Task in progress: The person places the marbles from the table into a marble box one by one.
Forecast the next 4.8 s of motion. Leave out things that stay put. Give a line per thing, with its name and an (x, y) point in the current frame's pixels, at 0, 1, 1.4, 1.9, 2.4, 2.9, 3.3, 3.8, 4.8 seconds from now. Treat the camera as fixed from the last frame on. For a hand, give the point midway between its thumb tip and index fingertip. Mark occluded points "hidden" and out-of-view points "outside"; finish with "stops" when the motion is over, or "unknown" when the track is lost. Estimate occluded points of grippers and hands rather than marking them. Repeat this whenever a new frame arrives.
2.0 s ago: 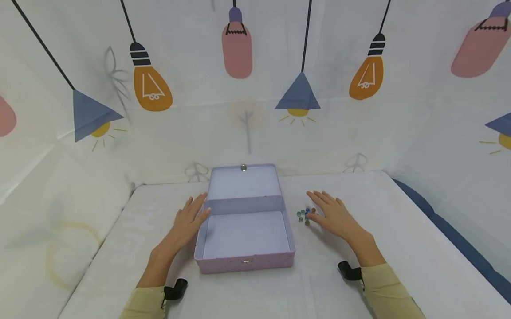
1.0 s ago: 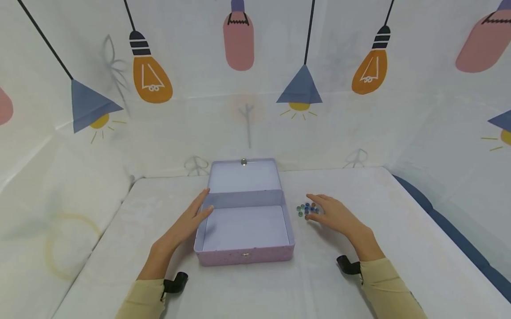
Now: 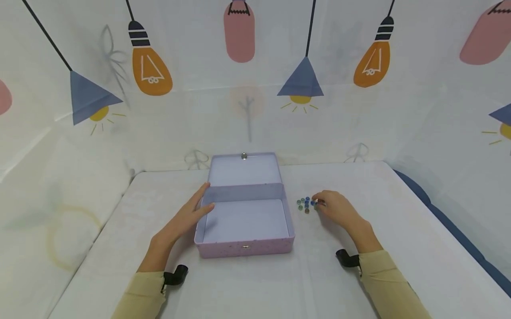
green glass marble: (316, 204) hidden hidden hidden (316, 204) (316, 197) (301, 191) (291, 194) (265, 213)
right hand: (318, 205) (316, 210) (316, 210) (317, 210) (318, 207) (316, 199) (301, 193) (289, 197) (265, 218)

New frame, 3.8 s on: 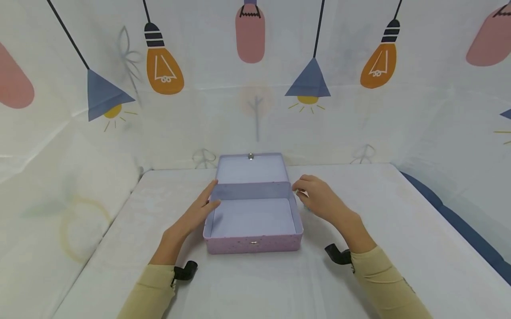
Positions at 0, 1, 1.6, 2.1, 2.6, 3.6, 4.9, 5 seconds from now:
green glass marble: (299, 191) (273, 209) (271, 216) (272, 224) (272, 221) (217, 214) stops
right hand: (297, 195) (273, 214) (271, 222) (278, 227) (270, 222) (312, 187) (321, 201) (321, 201)

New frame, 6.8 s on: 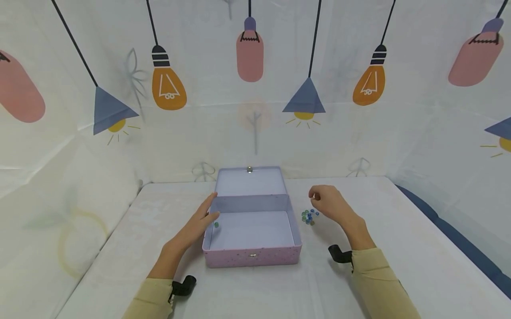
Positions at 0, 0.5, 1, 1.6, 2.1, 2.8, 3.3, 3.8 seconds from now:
brown glass marble: (312, 197) (301, 196) (285, 205) (269, 217) (261, 229) (265, 235) (217, 230) (217, 230)
right hand: (314, 200) (303, 201) (285, 210) (268, 223) (262, 235) (268, 243) (265, 234) (275, 215)

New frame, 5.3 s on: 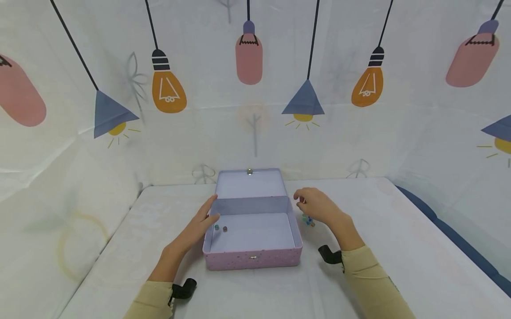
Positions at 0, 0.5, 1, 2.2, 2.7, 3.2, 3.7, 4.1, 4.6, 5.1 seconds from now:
blue glass marble: hidden hidden hidden (310, 213) (311, 211) (312, 205) (309, 198) (301, 196) (291, 197) (282, 202)
right hand: (298, 204) (311, 207) (314, 212) (314, 216) (313, 214) (313, 207) (309, 200) (301, 199) (291, 202) (281, 207)

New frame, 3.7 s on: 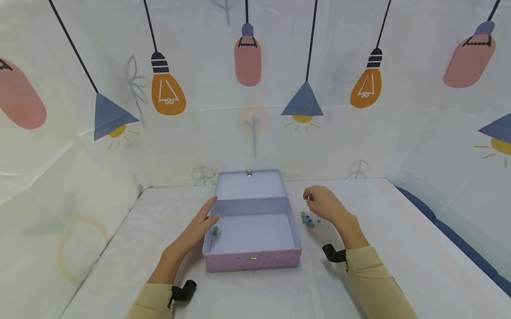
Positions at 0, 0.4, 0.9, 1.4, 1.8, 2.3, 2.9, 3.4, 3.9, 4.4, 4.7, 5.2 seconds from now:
blue glass marble: (308, 198) (300, 197) (290, 198) (282, 202) (276, 211) (267, 219) (260, 227) (266, 234) (267, 234) (216, 242) stops
right hand: (308, 201) (301, 200) (290, 202) (281, 208) (273, 216) (265, 224) (261, 231) (269, 239) (266, 238) (261, 232) (262, 226) (268, 219)

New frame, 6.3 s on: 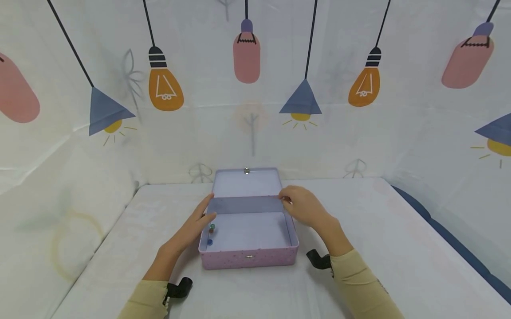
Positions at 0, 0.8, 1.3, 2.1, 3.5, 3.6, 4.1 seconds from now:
right hand: (282, 202) (299, 202) (313, 217) (315, 223) (305, 224) (305, 224) (308, 229)

